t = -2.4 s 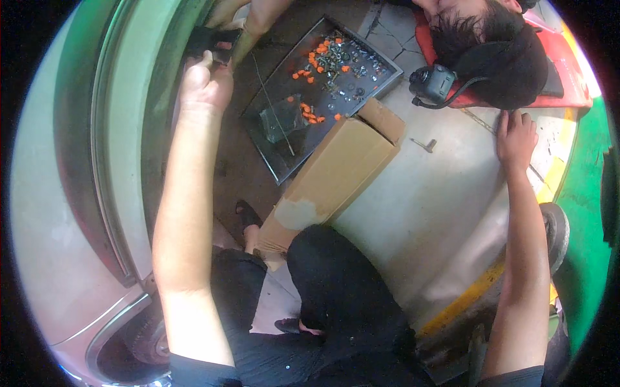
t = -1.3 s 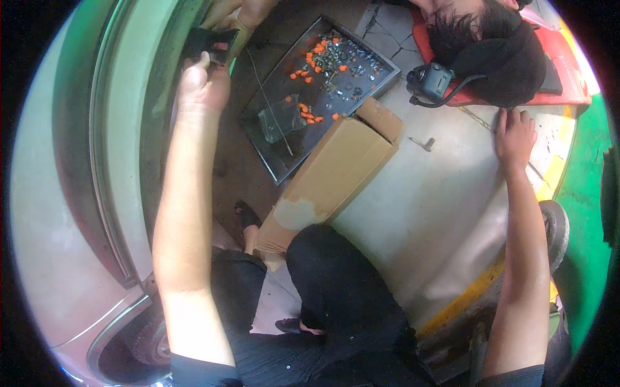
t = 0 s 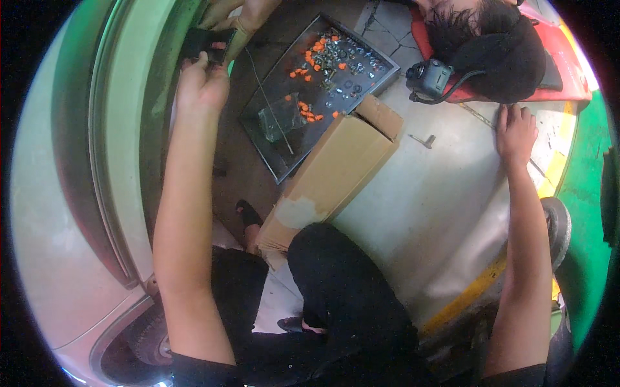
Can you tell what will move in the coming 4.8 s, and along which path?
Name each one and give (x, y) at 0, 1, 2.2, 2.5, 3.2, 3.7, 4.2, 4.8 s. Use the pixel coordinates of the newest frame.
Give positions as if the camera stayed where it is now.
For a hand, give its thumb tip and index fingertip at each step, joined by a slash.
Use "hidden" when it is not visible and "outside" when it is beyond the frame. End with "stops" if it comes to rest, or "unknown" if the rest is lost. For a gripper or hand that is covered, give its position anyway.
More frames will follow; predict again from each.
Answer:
left hand: (199, 51)/(197, 45) (199, 51)/(197, 43) (205, 52)/(214, 51) (204, 51)/(214, 52) (202, 50)/(213, 47) (198, 51)/(203, 43) stops

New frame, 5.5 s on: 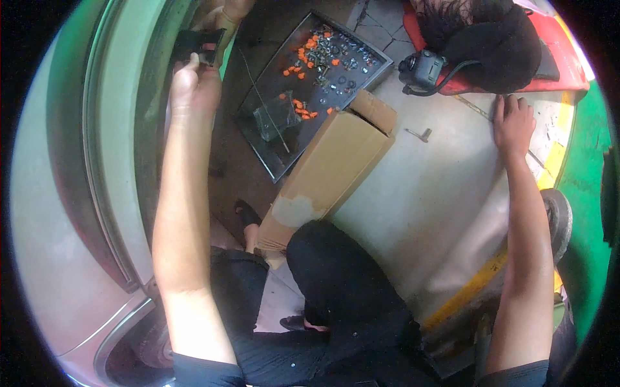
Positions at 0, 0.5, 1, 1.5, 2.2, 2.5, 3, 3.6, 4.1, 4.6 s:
black metal mounting bracket: (200, 43) (200, 42) (200, 42) (202, 41) (202, 41) (202, 42) (202, 42) (195, 49) (195, 58) (203, 49)

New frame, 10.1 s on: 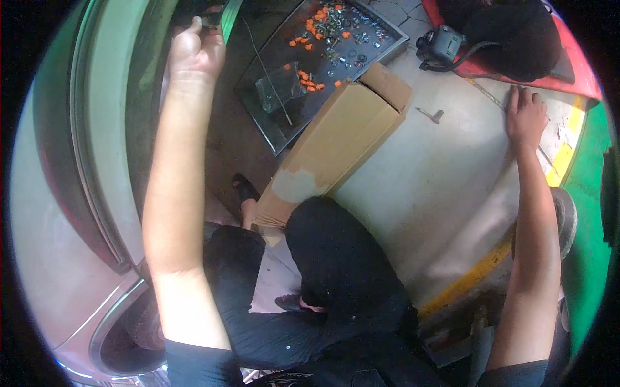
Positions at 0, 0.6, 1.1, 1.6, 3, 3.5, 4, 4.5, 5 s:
black metal mounting bracket: (200, 11) (203, 10) (204, 10) (209, 8) (211, 15) (230, 21) (229, 18) (220, 17) (214, 18)
left hand: (191, 17)/(197, 12) (193, 16)/(198, 11) (193, 17)/(198, 10) (196, 17)/(198, 9) (212, 21)/(208, 13) (213, 25)/(211, 18) (215, 29)/(214, 22) (212, 22)/(213, 9) (215, 24)/(212, 11)

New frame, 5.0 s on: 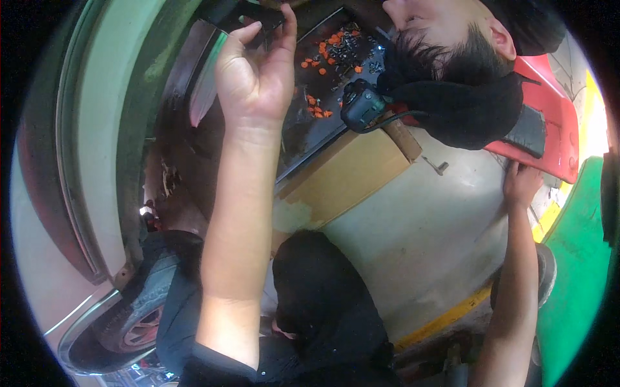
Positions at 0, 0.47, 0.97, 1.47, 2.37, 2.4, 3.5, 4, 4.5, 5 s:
left hand: (244, 25)/(244, 8) (241, 18)/(248, 4) (254, 30)/(252, 10) (248, 28)/(255, 19) (239, 29)/(249, 15) (240, 29)/(250, 16) (241, 29)/(248, 24) (233, 29)/(250, 6) (233, 30)/(246, 11) (230, 31)/(243, 12)

